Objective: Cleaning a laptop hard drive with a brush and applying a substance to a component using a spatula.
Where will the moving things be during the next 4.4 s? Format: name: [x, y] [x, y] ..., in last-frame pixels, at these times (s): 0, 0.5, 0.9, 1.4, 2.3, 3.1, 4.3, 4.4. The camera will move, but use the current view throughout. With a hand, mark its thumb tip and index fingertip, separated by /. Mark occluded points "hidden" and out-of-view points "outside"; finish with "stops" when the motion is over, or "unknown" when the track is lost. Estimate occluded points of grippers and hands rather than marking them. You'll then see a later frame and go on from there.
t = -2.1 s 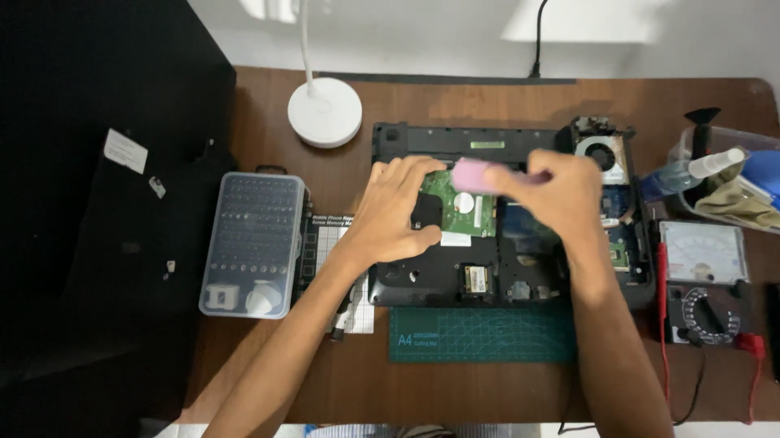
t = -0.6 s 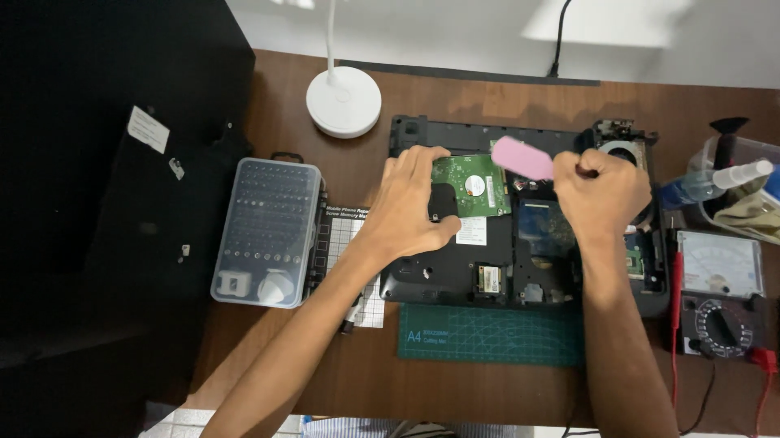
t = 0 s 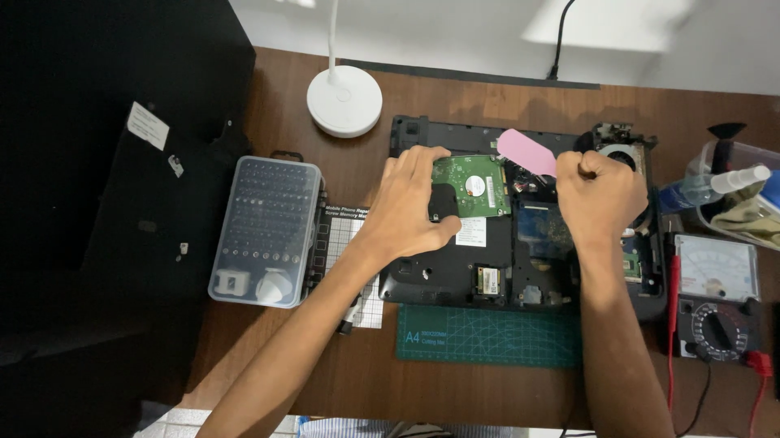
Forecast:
pink brush: [540, 159] [543, 160] [539, 162] [538, 166] [524, 205] [501, 190] [490, 177] [489, 183]
left hand: [451, 221]/[447, 157] [450, 221]/[447, 157] [450, 221]/[447, 157] [451, 220]/[447, 156] [446, 220]/[451, 153] [447, 222]/[453, 154] [440, 221]/[446, 132] [438, 223]/[444, 133]
right hand: [582, 164]/[594, 194] [584, 165]/[597, 193] [580, 163]/[589, 193] [580, 166]/[590, 198] [553, 180]/[570, 206] [518, 163]/[549, 205] [504, 181]/[520, 204] [507, 186]/[515, 182]

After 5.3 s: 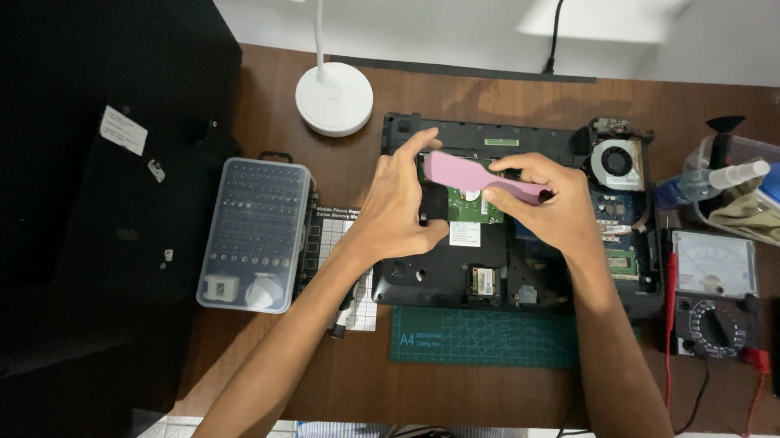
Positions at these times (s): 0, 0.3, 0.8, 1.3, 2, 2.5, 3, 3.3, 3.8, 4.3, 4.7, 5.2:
pink brush: [478, 178] [476, 177] [474, 170] [472, 176] [486, 188] [495, 174] [493, 177] [490, 179] [480, 166] [477, 177] [474, 171] [486, 176]
right hand: [486, 189]/[490, 166] [484, 188]/[485, 172] [490, 182]/[488, 163] [486, 184]/[483, 166] [508, 162]/[528, 209] [528, 153]/[539, 190] [535, 156]/[543, 199] [527, 155]/[538, 199] [495, 168]/[517, 191] [483, 181]/[501, 179] [486, 180]/[495, 172] [522, 163]/[526, 190]

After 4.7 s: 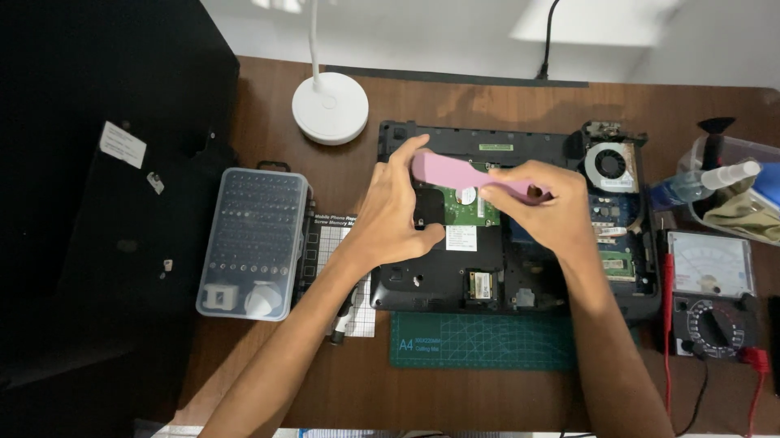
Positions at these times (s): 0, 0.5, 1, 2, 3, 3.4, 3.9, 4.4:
pink brush: [468, 176] [480, 181] [490, 196] [491, 207] [491, 181] [474, 179] stops
left hand: [427, 228]/[424, 140] [430, 229]/[427, 138] [433, 228]/[437, 150] [433, 230]/[435, 153] [431, 228]/[433, 151] [440, 227]/[431, 141] stops
right hand: [480, 186]/[488, 177] [516, 168]/[520, 194] [551, 143]/[525, 188] [511, 168]/[534, 191] [519, 152]/[539, 181] [486, 184]/[512, 177] [485, 186]/[509, 179] [493, 174]/[513, 186]

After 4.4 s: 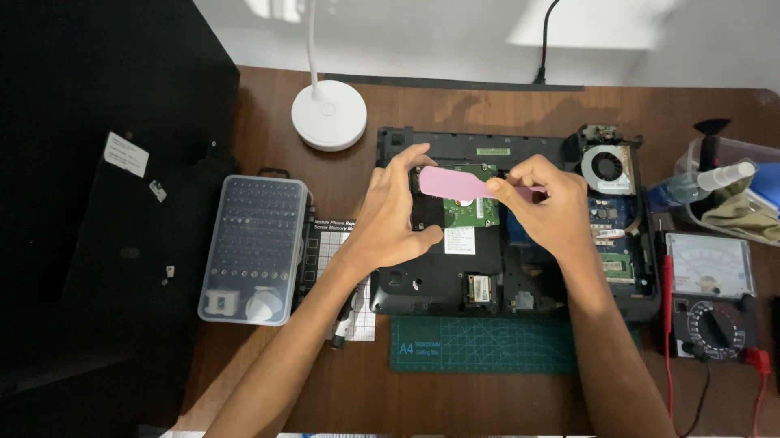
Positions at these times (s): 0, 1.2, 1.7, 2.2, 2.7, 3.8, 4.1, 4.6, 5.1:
pink brush: [473, 187] [490, 188] [494, 191] [491, 185] [487, 191] [492, 178] [482, 172] [481, 178] [482, 182]
right hand: [490, 178]/[510, 189] [521, 164]/[532, 191] [531, 168]/[539, 187] [513, 163]/[530, 191] [506, 166]/[534, 206] [518, 156]/[543, 202] [500, 168]/[526, 196] [503, 165]/[527, 196] [505, 164]/[523, 199]

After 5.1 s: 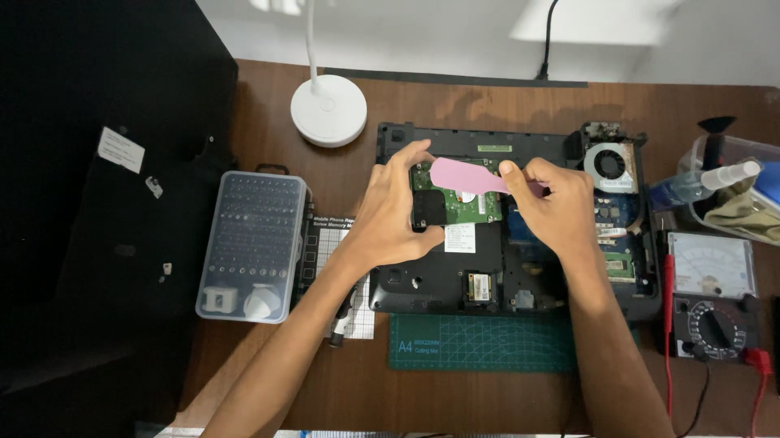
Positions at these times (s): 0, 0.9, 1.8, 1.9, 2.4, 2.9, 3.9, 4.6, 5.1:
pink brush: [483, 180] [481, 181] [479, 176] [478, 171] [469, 177] [466, 173] [470, 169] [467, 179] [477, 174]
left hand: [427, 231]/[426, 146] [430, 230]/[428, 143] [430, 231]/[425, 143] [431, 231]/[427, 142] [429, 230]/[415, 138] [425, 230]/[412, 138] [428, 231]/[413, 138] [429, 230]/[415, 136] [431, 231]/[419, 135]
right hand: [506, 162]/[524, 198] [506, 162]/[527, 201] [499, 168]/[523, 197] [493, 164]/[518, 184] [471, 189]/[497, 184] [480, 184]/[496, 184] [478, 184]/[496, 182] [473, 193]/[494, 201] [489, 181]/[508, 192]

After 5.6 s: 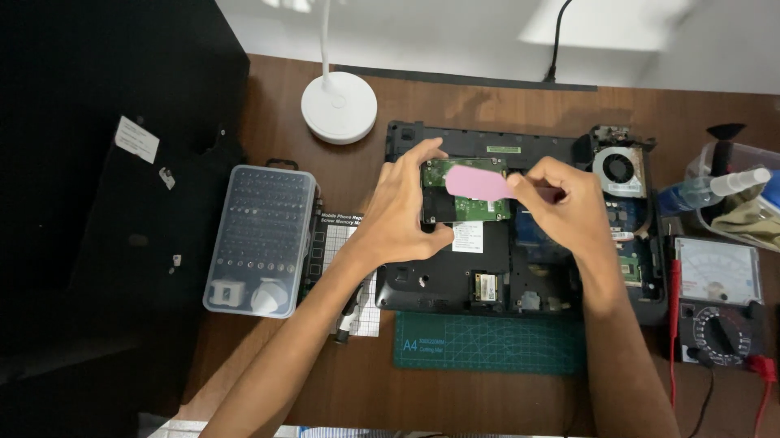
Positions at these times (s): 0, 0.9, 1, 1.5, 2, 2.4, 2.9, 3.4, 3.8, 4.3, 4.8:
pink brush: [495, 186] [504, 191] [508, 186] [511, 188] [507, 183] [498, 213] [499, 213] [503, 192] [497, 191] [531, 159] [526, 173]
left hand: [437, 229]/[441, 142] [439, 229]/[458, 165] [440, 229]/[458, 165] [439, 229]/[457, 167] [440, 228]/[462, 170] [438, 230]/[451, 151] stops
right hand: [511, 173]/[525, 200] [540, 165]/[557, 206] [550, 164]/[559, 207] [546, 166]/[566, 208] [530, 162]/[548, 205] [519, 179]/[541, 217] [523, 181]/[543, 213] [530, 166]/[541, 208] [529, 160]/[536, 209] [577, 151]/[572, 194] [570, 166]/[570, 200]

